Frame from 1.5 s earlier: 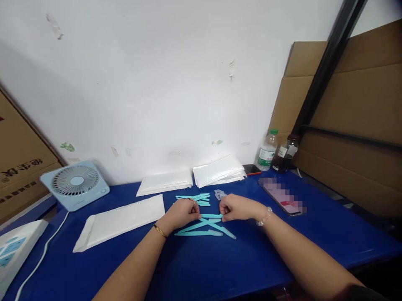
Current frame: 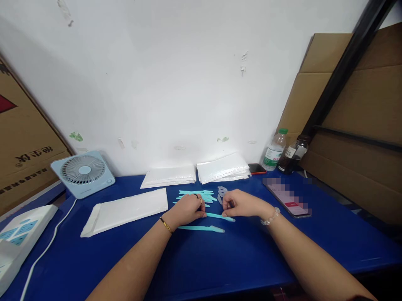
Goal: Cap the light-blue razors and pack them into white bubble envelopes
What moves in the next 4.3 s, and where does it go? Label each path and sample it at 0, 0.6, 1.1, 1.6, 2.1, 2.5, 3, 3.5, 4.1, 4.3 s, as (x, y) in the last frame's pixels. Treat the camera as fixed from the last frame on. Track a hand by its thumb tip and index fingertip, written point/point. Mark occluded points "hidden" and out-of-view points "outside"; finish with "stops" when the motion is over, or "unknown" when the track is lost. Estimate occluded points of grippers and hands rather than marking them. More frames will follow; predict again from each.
light-blue razor: (201, 228) (201, 228) (205, 210) (201, 201) (206, 214) (206, 220) stops
light-blue razor: hidden hidden hidden hidden hidden (196, 204) (203, 210) stops
clear razor cap: (218, 230) (218, 230) (218, 210) (218, 201) (217, 212) (222, 220) stops
clear razor cap: hidden hidden hidden hidden hidden (219, 198) (218, 209) hidden hidden hidden
left hand: (207, 216)/(203, 214) (203, 221)/(200, 209) (202, 211)/(198, 213) (199, 205)/(195, 207) (205, 215)/(201, 215) (192, 205)/(192, 205) (199, 211)/(197, 213) (202, 207)/(198, 206) (192, 201)/(191, 201) (193, 199)/(190, 200)
right hand: (224, 217)/(227, 213) (224, 200)/(226, 199) (218, 212)/(221, 214) (220, 205)/(219, 204) (219, 215)/(219, 215) (221, 199)/(222, 201) (222, 212)/(224, 210) (225, 199)/(225, 202) (231, 199)/(232, 199) (228, 200)/(229, 200)

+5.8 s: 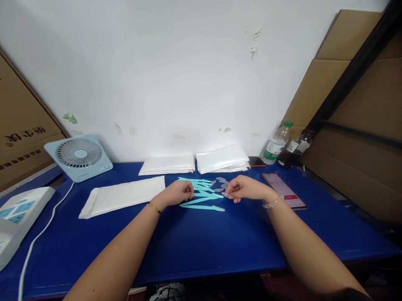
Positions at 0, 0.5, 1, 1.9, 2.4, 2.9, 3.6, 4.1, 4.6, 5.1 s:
light-blue razor: (204, 195) (205, 196) (208, 204) stops
light-blue razor: hidden hidden (194, 188) (198, 190) (200, 187) (201, 190) (194, 202) stops
light-blue razor: hidden hidden hidden hidden hidden hidden (196, 190) (199, 185) (202, 187) (200, 197)
clear razor cap: hidden hidden hidden hidden hidden hidden (224, 186) (215, 186) (214, 187) hidden
left hand: (193, 196)/(192, 197) (196, 198)/(193, 198) (191, 191)/(192, 186) (198, 193)/(192, 194) (198, 192)/(193, 194) (199, 192)/(194, 195) (193, 188)/(192, 188) (193, 183)/(192, 188) (197, 185)/(195, 189) (197, 188)/(197, 187)
right hand: (228, 199)/(226, 197) (225, 200)/(223, 199) (222, 190)/(221, 189) (221, 187)/(222, 188) (219, 188)/(220, 188) (216, 191)/(217, 190) (227, 188)/(228, 187) (219, 186)/(219, 189) (215, 189)/(215, 191) (230, 177)/(229, 180)

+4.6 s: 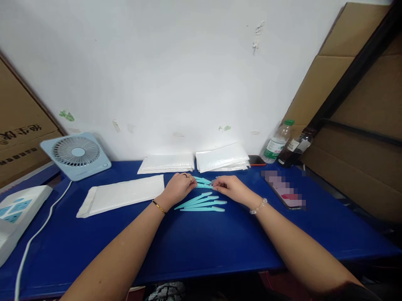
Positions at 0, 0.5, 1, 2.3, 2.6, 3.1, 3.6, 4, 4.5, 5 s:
light-blue razor: (202, 186) (199, 197) (199, 197) hidden hidden hidden hidden hidden hidden hidden
light-blue razor: hidden (200, 184) (199, 185) (201, 191) (203, 193) (203, 193) (203, 193) (203, 193) hidden hidden
light-blue razor: hidden hidden hidden hidden hidden (197, 182) (202, 180) (203, 180) (203, 194) hidden
right hand: (215, 188)/(214, 190) (229, 176)/(228, 179) (223, 187)/(224, 190) (217, 192)/(218, 195) (221, 184)/(216, 183) (223, 187)/(219, 187) (223, 174)/(221, 174) (220, 175)/(218, 175) (225, 181)/(223, 179) (221, 180)/(220, 182)

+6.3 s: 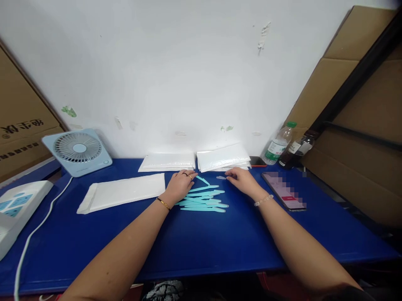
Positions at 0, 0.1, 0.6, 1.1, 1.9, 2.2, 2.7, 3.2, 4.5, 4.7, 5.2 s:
white bubble envelope: (122, 191) (122, 191) (122, 191) (122, 191) (122, 191) (122, 191) (122, 191) hidden (194, 208) (198, 208) (191, 204)
bunch of light-blue razors: hidden hidden hidden hidden (205, 197) (202, 197) (202, 196) (207, 187) (238, 190) (232, 193) (249, 171)
clear razor cap: (221, 177) (221, 177) (216, 184) (215, 185) hidden hidden hidden hidden hidden hidden hidden
left hand: (194, 181)/(199, 176) (193, 181)/(197, 178) (193, 183)/(193, 184) (196, 185)/(196, 186) (199, 202)/(200, 198) (199, 202)/(199, 197) (200, 203)/(200, 192) unknown
right hand: (228, 177)/(225, 175) (226, 180)/(224, 178) (221, 184)/(221, 185) (217, 185)/(217, 187) (213, 201)/(210, 198) (212, 200)/(208, 197) (210, 200)/(208, 195) (217, 193)/(218, 191) (256, 191)/(251, 189) (246, 191)/(240, 190) (255, 181)/(249, 177)

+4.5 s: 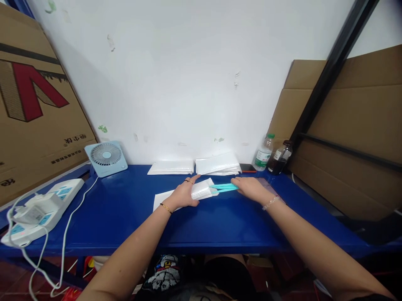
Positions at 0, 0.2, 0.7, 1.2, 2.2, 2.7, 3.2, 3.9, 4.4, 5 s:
white bubble envelope: (187, 195) (190, 194) (185, 192) (186, 190) (185, 193) (184, 191) (185, 191) (186, 189) (203, 175) (196, 192)
bunch of light-blue razors: (225, 187) (220, 190) (232, 171) (223, 180) (216, 183) (209, 181) (211, 180) hidden hidden hidden
left hand: (198, 205)/(200, 175) (203, 206)/(206, 175) (197, 199)/(198, 172) (197, 198)/(198, 170) (199, 201)/(202, 173) (199, 198)/(199, 170) (199, 197)/(198, 170) (202, 194)/(195, 164) (197, 182)/(198, 175) (198, 189)/(205, 192)
right hand: (240, 187)/(236, 186) (231, 187)/(227, 187) (236, 178)/(233, 176) (236, 181)/(233, 180) (222, 175)/(222, 177) (212, 175)/(211, 176) (215, 174)/(211, 159) (203, 179)/(205, 175) (210, 150)/(209, 152) (214, 173)/(214, 177)

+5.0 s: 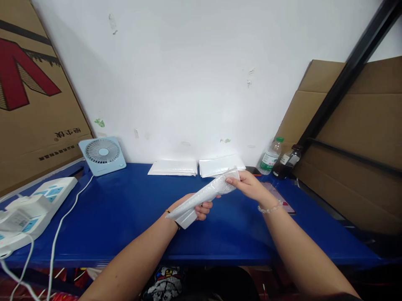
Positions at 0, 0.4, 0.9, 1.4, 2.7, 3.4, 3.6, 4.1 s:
white bubble envelope: (203, 197) (221, 162) stops
white bubble envelope: (173, 166) (173, 166) (172, 166) (173, 179) (188, 172) (154, 153) (157, 167) (134, 194)
bunch of light-blue razors: hidden hidden hidden hidden (213, 192) (200, 196) (200, 197) (208, 199)
left hand: (208, 194)/(215, 198) (184, 179)/(193, 179) (178, 179)/(183, 180) (164, 171)/(166, 170) (172, 152)/(173, 149) (144, 130)/(149, 128) (170, 157)/(164, 143) (186, 195)/(182, 189)
right hand: (227, 178)/(225, 182) (233, 153)/(234, 157) (194, 172)/(193, 165) (200, 184)/(196, 183) (209, 199)/(207, 190) (209, 199)/(207, 194) (208, 203)/(205, 194) (225, 191)/(222, 193)

